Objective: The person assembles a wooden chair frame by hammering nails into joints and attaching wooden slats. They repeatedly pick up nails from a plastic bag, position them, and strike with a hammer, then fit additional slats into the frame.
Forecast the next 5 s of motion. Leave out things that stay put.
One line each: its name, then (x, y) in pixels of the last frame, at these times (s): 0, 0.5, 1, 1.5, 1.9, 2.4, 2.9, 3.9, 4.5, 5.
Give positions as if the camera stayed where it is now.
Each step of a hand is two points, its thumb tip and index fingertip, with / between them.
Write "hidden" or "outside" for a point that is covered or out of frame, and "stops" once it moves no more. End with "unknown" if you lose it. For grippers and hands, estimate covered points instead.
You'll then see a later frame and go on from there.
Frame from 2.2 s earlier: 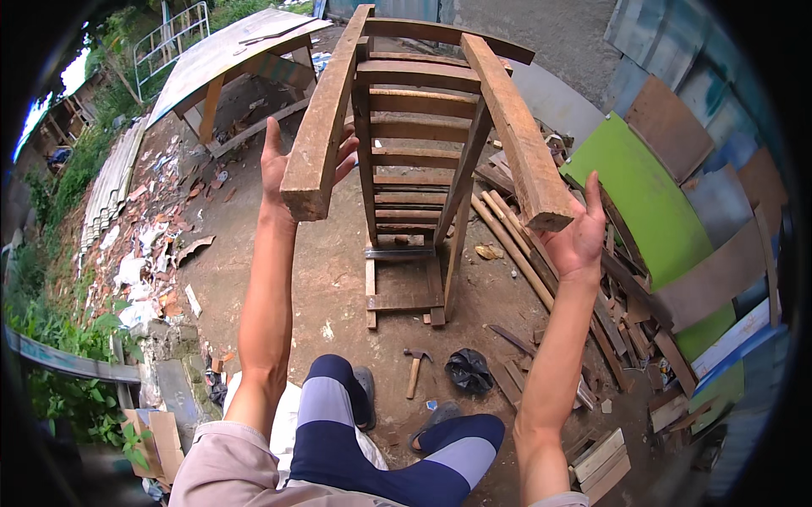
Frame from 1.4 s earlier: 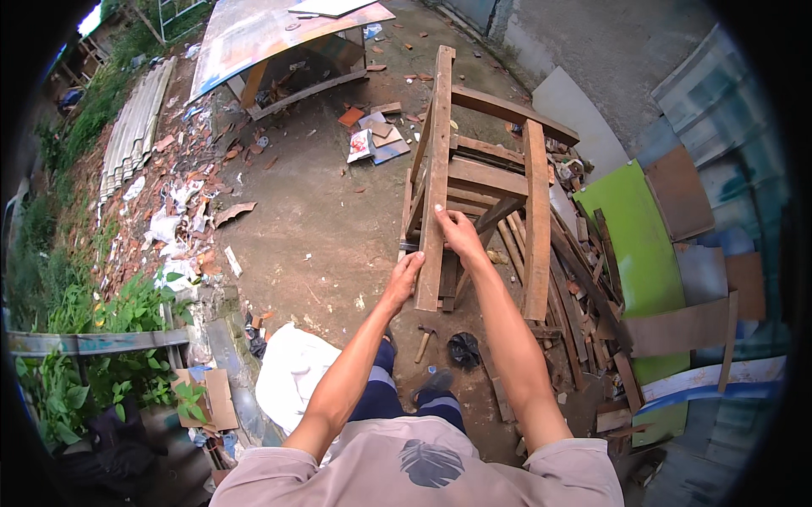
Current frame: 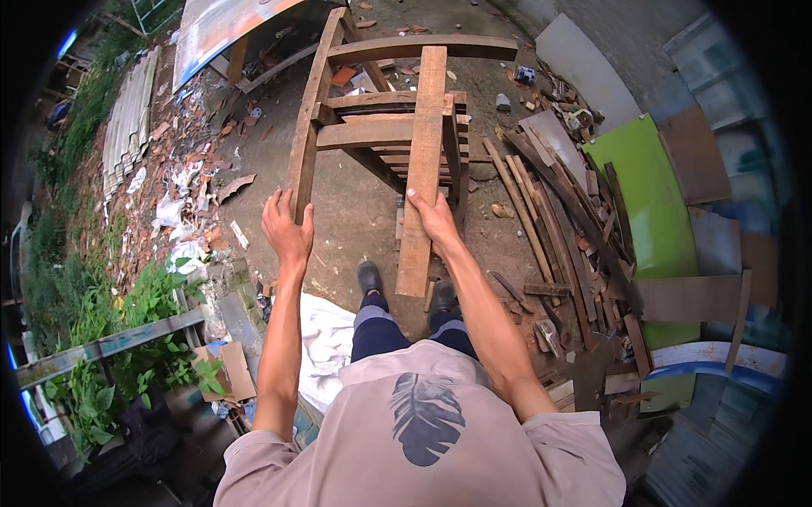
wooden chair frame: (387, 139) (335, 142) (303, 165) (314, 175) (334, 201) (353, 173) (388, 197) (405, 201) stops
left hand: (310, 208)/(284, 189) (304, 188)/(268, 188) (223, 208)/(212, 209) (229, 231)/(227, 233) (256, 271)/(255, 272) (273, 231)/(272, 234) (301, 240)/(296, 245) (397, 241)/(383, 241) (368, 257)/(361, 261) (391, 255)/(385, 258)
right hand: (410, 191)/(419, 194) (385, 219)/(388, 221) (389, 199)/(403, 204) (404, 185)/(425, 199) (412, 200)/(437, 210) (435, 181)/(461, 196) (437, 213)/(458, 220) (478, 258)/(497, 254) (477, 266)/(502, 266) (475, 264)/(500, 265)

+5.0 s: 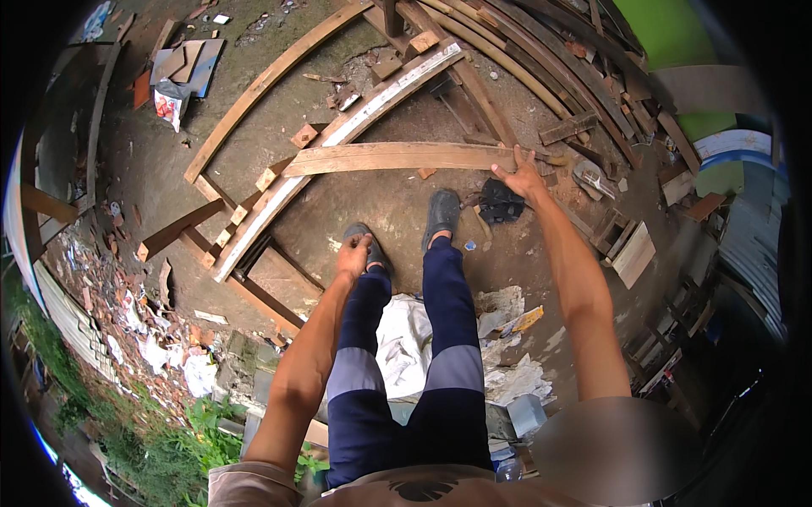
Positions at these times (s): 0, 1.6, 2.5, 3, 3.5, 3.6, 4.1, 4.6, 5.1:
wooden chair frame: (332, 142) (406, 111) (277, 134) (202, 184) (296, 17) outside outside (384, 15) (416, 12)
left hand: (369, 235)/(365, 237) (487, 150)/(476, 151) (268, 275)/(248, 282) (163, 378)/(178, 362) (125, 148)/(158, 208) (168, 46)/(178, 133) (288, 15)/(283, 83) (251, 78)/(266, 132) (276, 38)/(288, 109)
right hand: (489, 168)/(519, 145) (525, 151)/(523, 155) (445, 104)/(424, 152) (381, 4)/(369, 78) outside/(536, 6) outside outside outside/(523, 8) outside/(545, 1)

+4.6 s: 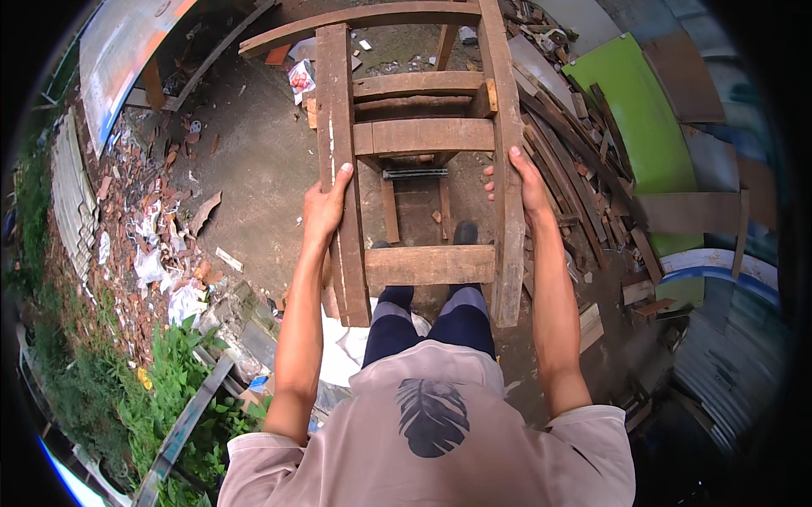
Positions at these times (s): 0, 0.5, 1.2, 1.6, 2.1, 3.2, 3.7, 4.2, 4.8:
wooden chair frame: (416, 152) (432, 154) (431, 181) (459, 234) (449, 248) (410, 168) (406, 162) (412, 175) (412, 177)
small wooden block: (436, 217) (436, 217) (436, 217) (436, 217) (436, 217) (436, 217) (423, 219) (413, 230) (412, 234)
left hand: (348, 167)/(343, 183) (365, 156)/(357, 176) (354, 186)/(323, 188) (333, 274)/(307, 264) (386, 289)/(394, 277) (408, 229)/(398, 226) (406, 218)/(396, 221) stops
right hand: (515, 147)/(493, 160) (531, 130)/(519, 151) (519, 172)/(509, 175) (551, 275)/(532, 248) (550, 310)/(532, 278) (431, 218)/(441, 204) (424, 215)/(428, 205) (415, 225)/(415, 214) (411, 225)/(407, 220)

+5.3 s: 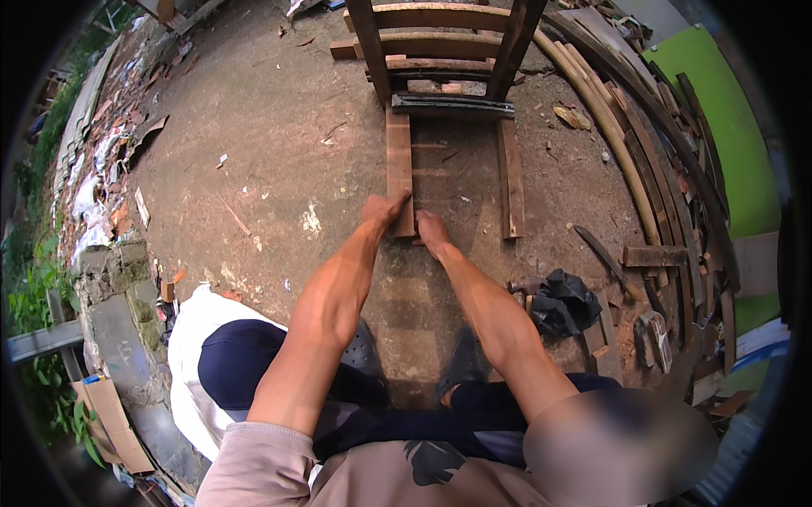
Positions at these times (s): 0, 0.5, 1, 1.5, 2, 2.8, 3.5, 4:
wooden chair frame: (444, 74) (440, 77) (443, 75) (442, 81) (456, 82) (477, 55) stops
left hand: (407, 192)/(386, 210) (406, 196)/(386, 210) (410, 194)/(393, 208) (408, 194)/(388, 204) (413, 198)/(377, 175) (567, 235)/(543, 205) (592, 310)/(598, 284) (570, 218)/(566, 194)
right hand: (416, 213)/(410, 216) (401, 206)/(408, 209) (406, 209)/(409, 212) (413, 201)/(420, 199) (500, 213)/(524, 197) (526, 260)/(539, 242) (621, 353)/(629, 350) (637, 306)/(639, 298)

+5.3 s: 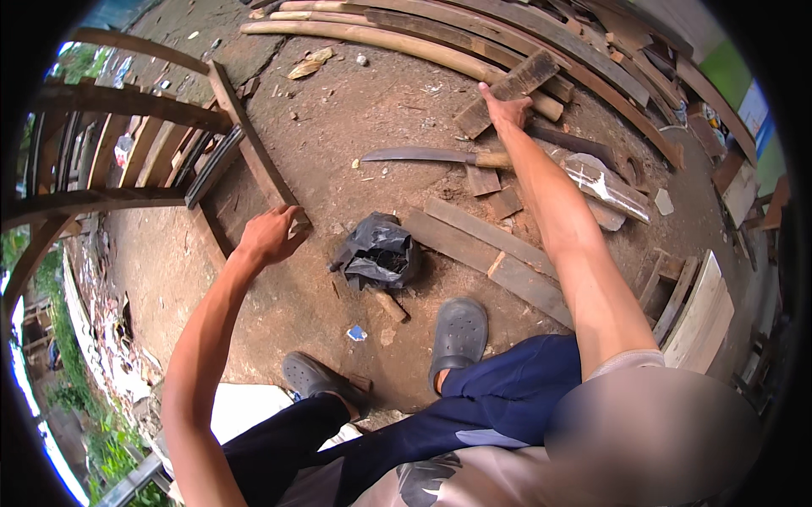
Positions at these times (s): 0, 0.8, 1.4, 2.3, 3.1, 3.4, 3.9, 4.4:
short dark brown plank: (507, 94) (258, 227) (281, 221) (271, 224) (270, 226) (271, 226) (272, 223) (265, 226)
left hand: (305, 233)/(298, 209) (215, 279)/(213, 288) (238, 245)/(239, 254) (239, 252)/(244, 262) (237, 251)/(241, 263) (237, 248)/(242, 259) (236, 251)/(236, 258) (277, 245)/(252, 208)
right hand: (479, 88)/(528, 102) (297, 215)/(263, 197) (283, 176)/(305, 159) (308, 206)/(298, 188) (308, 212)/(288, 183) (310, 213)/(285, 178) (310, 214)/(293, 176) (348, 199)/(329, 172)

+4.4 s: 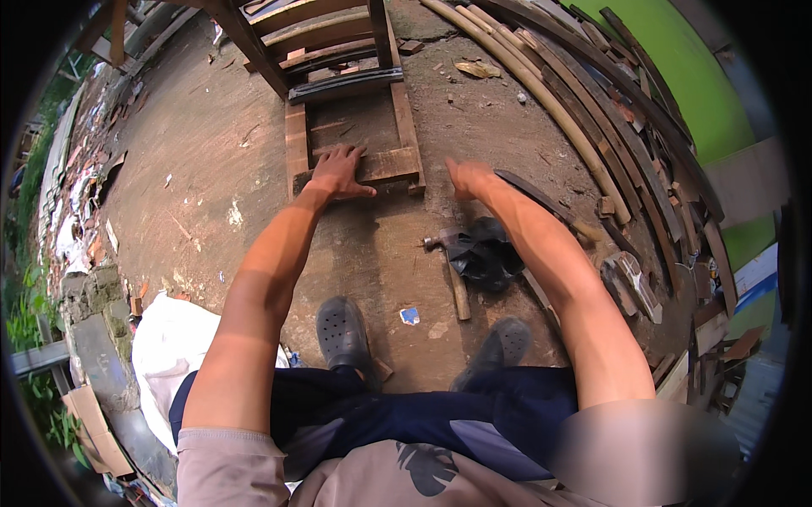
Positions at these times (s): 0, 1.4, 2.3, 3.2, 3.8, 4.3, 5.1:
short dark brown plank: (362, 170) (424, 168) (529, 180) (561, 199) (527, 252) stops
short grey plank: (566, 323) (566, 323) (566, 323) (612, 317) (589, 257) (560, 262) (548, 252)
left hand: (370, 195)/(361, 146) (439, 197)/(430, 149) (542, 199)/(560, 169) (573, 231)/(603, 197) (528, 285)/(554, 282) (515, 277)/(535, 285) (515, 275)/(528, 278)
right hand: (459, 193)/(451, 162) (482, 139)/(487, 147) (630, 246)/(626, 273) (595, 329)/(611, 304) (572, 262)/(588, 234) (538, 260)/(563, 232) (543, 247)/(548, 224)

